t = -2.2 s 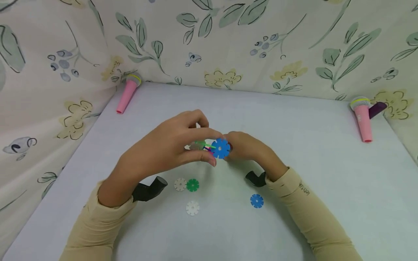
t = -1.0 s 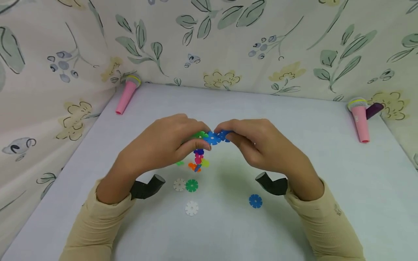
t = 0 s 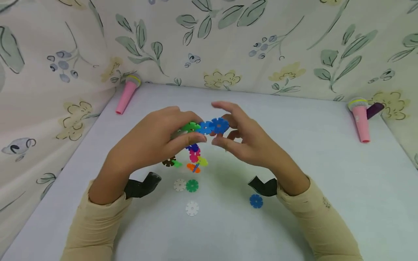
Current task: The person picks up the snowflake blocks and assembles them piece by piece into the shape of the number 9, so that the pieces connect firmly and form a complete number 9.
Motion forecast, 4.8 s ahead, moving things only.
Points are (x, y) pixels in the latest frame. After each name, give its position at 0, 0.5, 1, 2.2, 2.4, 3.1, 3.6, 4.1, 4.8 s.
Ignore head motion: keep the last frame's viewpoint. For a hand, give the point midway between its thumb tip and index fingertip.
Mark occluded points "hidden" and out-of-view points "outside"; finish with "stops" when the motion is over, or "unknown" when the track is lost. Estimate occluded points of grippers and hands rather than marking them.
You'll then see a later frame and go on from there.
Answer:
multicolored snowflake block assembly: (194, 150) (192, 155) (196, 147) (196, 158) (193, 158) (185, 161) (179, 157) (180, 167) (179, 170)
dark blue snowflake block: (220, 125) (216, 131) (211, 122) (203, 129) (202, 128) (198, 129) (194, 125) (203, 135) (204, 138)
white snowflake block: (192, 208) (192, 208) (191, 218) (220, 125) (218, 124) (215, 128) (210, 125) (218, 136) (217, 139)
green snowflake block: (192, 186) (192, 186) (192, 186) (192, 186) (192, 186) (192, 187) (218, 138) (233, 135) (230, 138)
left hand: (203, 136) (204, 139) (204, 128) (202, 136) (195, 136) (201, 138) (199, 135) (207, 142) (202, 148)
right hand: (209, 134) (191, 213) (193, 215) (214, 150) (194, 185) (189, 193) (216, 148) (229, 132) (226, 137)

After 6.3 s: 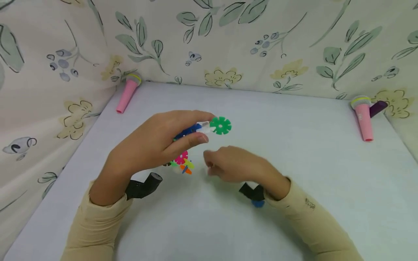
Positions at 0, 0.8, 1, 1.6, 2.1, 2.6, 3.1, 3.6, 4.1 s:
multicolored snowflake block assembly: (181, 157) (188, 156) (186, 159) (192, 158) (192, 165) (193, 169) (195, 168) (196, 171) (203, 156)
dark blue snowflake block: (192, 130) hidden hidden (194, 123) (196, 123) (203, 128) (203, 127) (211, 130) (217, 133)
white snowflake block: (205, 127) (213, 128) (211, 127) (204, 117) (207, 121) (211, 127) (211, 126) (212, 131) (228, 131)
green snowflake block: (221, 125) (226, 123) (224, 123) (217, 111) (219, 115) (224, 123) (224, 122) (226, 126) (240, 127)
white snowflake block: hidden (237, 129) (236, 131) (236, 116) (241, 119) (244, 129) (246, 129) (247, 131) hidden
blue snowflake block: (258, 203) (258, 203) (258, 203) (258, 200) (268, 137) (260, 134) (260, 133) (259, 134) (263, 135)
left hand: (208, 129) (219, 126) (217, 125) (212, 115) (215, 114) (220, 121) (221, 121) (225, 127) (225, 128)
right hand: (208, 173) (232, 129) (232, 126) (256, 205) (257, 145) (254, 136) (255, 135) (252, 136) (239, 130)

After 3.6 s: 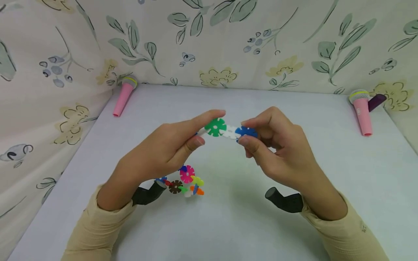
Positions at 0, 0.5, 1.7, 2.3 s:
multicolored snowflake block assembly: (187, 173) (195, 157) (232, 128) hidden
dark blue snowflake block: (202, 131) (210, 133) (245, 143) hidden
white snowflake block: (202, 132) (221, 132) (247, 149) hidden
green snowflake block: (216, 127) (232, 127) (248, 157) hidden
white snowflake block: (230, 132) hidden (243, 163) hidden
blue snowflake block: (246, 133) (253, 134) (238, 169) hidden
left hand: (214, 127) (217, 128) (207, 161) unknown
right hand: (242, 135) (232, 130) (252, 155) unknown

